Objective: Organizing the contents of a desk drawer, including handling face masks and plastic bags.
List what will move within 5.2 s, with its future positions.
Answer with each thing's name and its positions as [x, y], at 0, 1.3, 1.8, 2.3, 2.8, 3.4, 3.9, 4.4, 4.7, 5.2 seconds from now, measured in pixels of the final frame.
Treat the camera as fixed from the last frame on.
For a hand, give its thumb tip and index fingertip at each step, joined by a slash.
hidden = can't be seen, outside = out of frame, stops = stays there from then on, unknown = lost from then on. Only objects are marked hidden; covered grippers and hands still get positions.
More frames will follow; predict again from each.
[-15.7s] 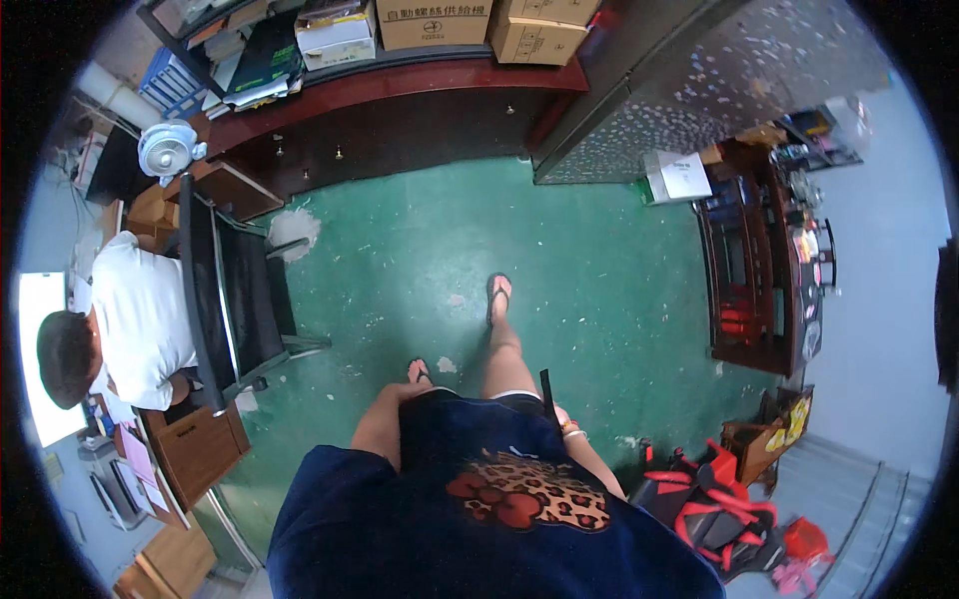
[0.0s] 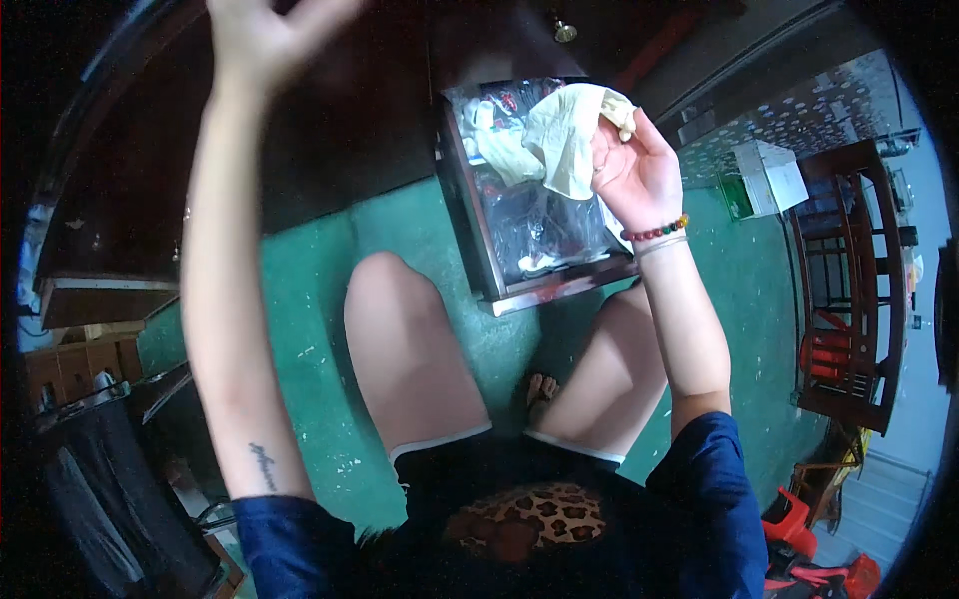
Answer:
cream latex glove: [569, 132] [486, 129] [478, 146] [449, 168] [458, 161] [430, 141] [390, 159] [383, 181] [440, 201] [442, 188]
right hand: [644, 112]/[606, 93] [496, 144]/[506, 101] [539, 137]/[541, 138] [529, 197]/[513, 188] [570, 148]/[553, 161] [513, 190]/[503, 133] [512, 186]/[480, 119] [465, 173]/[459, 166] [452, 161]/[445, 174] [466, 155]/[458, 158]

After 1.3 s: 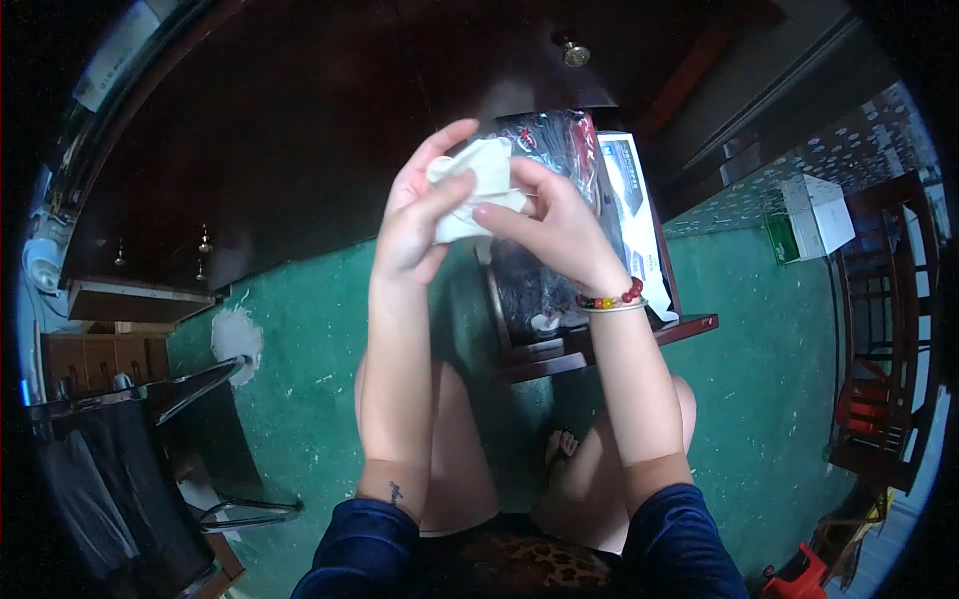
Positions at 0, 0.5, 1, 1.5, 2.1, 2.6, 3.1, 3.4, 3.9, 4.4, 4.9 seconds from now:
cream latex glove: [477, 187] [471, 205] [434, 234] [444, 226] [417, 201] [375, 221] [372, 243] [426, 270] [430, 254] [442, 242] [444, 225]
left hand: [472, 174]/[471, 129] [424, 155]/[438, 137] [376, 162]/[410, 139] [374, 180]/[396, 145] [334, 161]/[343, 125] [277, 186]/[287, 143] [379, 188]/[377, 147] [445, 246]/[448, 163] [444, 229]/[431, 153] [421, 216]/[427, 207] [437, 222]/[431, 207]
right hand: [488, 205]/[502, 151] [542, 193]/[546, 193] [528, 265]/[513, 252] [578, 207]/[559, 220] [511, 255]/[506, 186] [511, 251]/[477, 172] [460, 235]/[456, 226] [438, 226]/[435, 238] [459, 215]/[452, 218] [450, 222]/[449, 225] [480, 206]/[461, 217]

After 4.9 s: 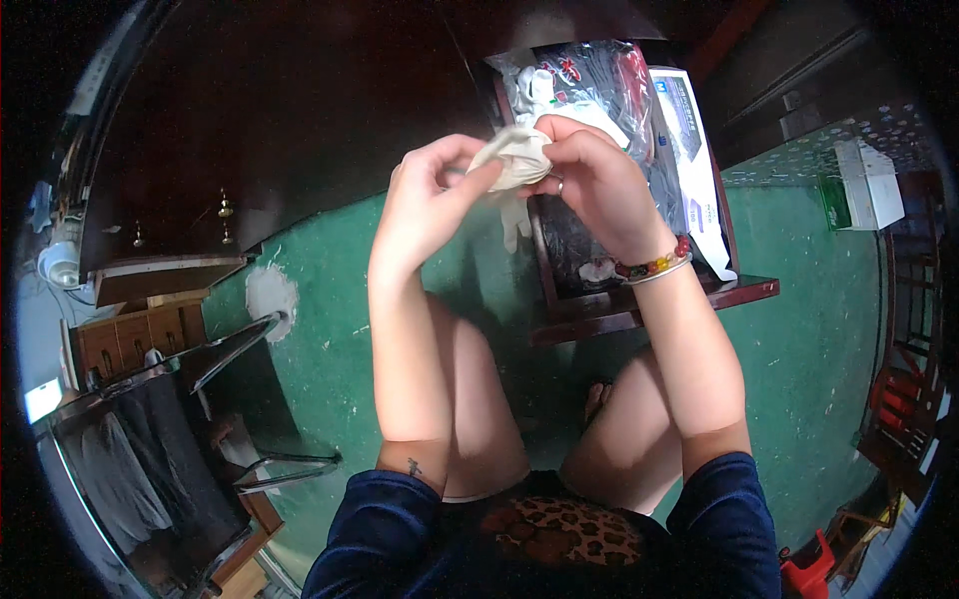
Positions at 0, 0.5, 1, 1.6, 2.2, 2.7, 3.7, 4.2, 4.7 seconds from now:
cream latex glove: [511, 165] [523, 150] [521, 156] [492, 128] [571, 114] [579, 108] [538, 132] [551, 139] [452, 185]
left hand: [501, 161]/[493, 145] [436, 127]/[458, 126] [425, 127]/[454, 124] [453, 112]/[447, 108] [555, 142]/[574, 128] [534, 132]/[551, 121] [491, 116]/[518, 132] [577, 198]/[508, 86] [401, 113]/[433, 152]
right hand: [554, 142]/[532, 154] [606, 117]/[551, 93] [597, 115]/[546, 95] [534, 126]/[532, 128] [686, 69]/[658, 48] [720, 68]/[686, 43] [605, 94]/[592, 94] [585, 118]/[576, 119] [644, 232]/[644, 216]

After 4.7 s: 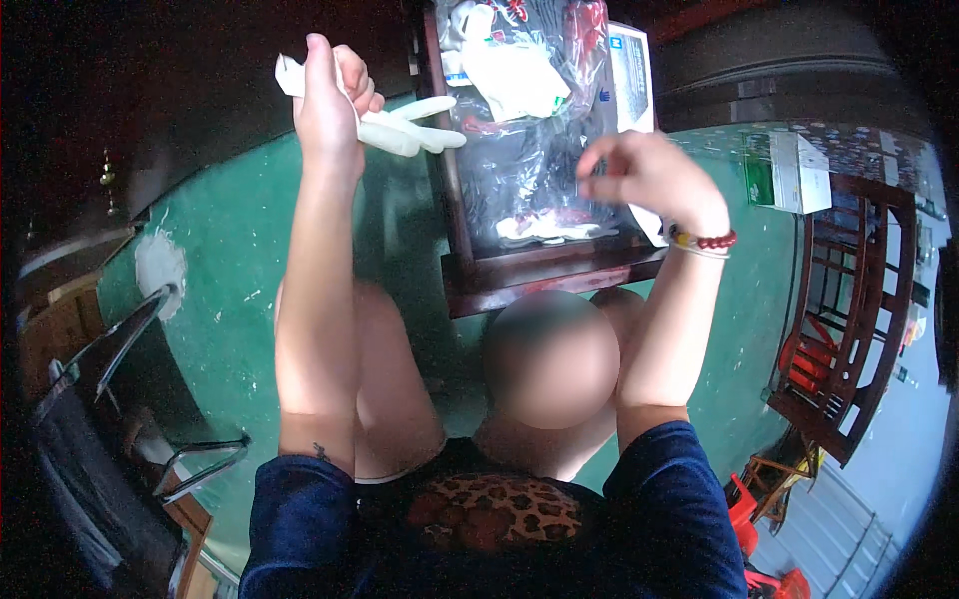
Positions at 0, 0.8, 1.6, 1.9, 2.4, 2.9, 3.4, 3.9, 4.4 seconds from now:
cream latex glove: [367, 123] [538, 155] [429, 181] [416, 178] [434, 150] [445, 166] [452, 169] [418, 166] hidden
white knit work glove with gray cuff: [545, 226] [579, 180] [519, 111] [543, 115] [612, 23] [465, 13] [457, 38] stops
left hand: [318, 35]/[349, 82] [549, 176]/[524, 139] [490, 97]/[473, 112] [490, 131]/[507, 94] [445, 120]/[428, 112] [457, 144]/[434, 122] [459, 151]/[435, 127] [531, 180]/[517, 144] [503, 151]/[493, 143]
right hand: [586, 189]/[585, 172] [603, 107]/[596, 109] [605, 86]/[587, 74] [628, 83]/[604, 69] [647, 33]/[641, 14] [468, 58]/[465, 54] [557, 66]/[541, 46] [578, 200]/[581, 180] [594, 217]/[602, 193]

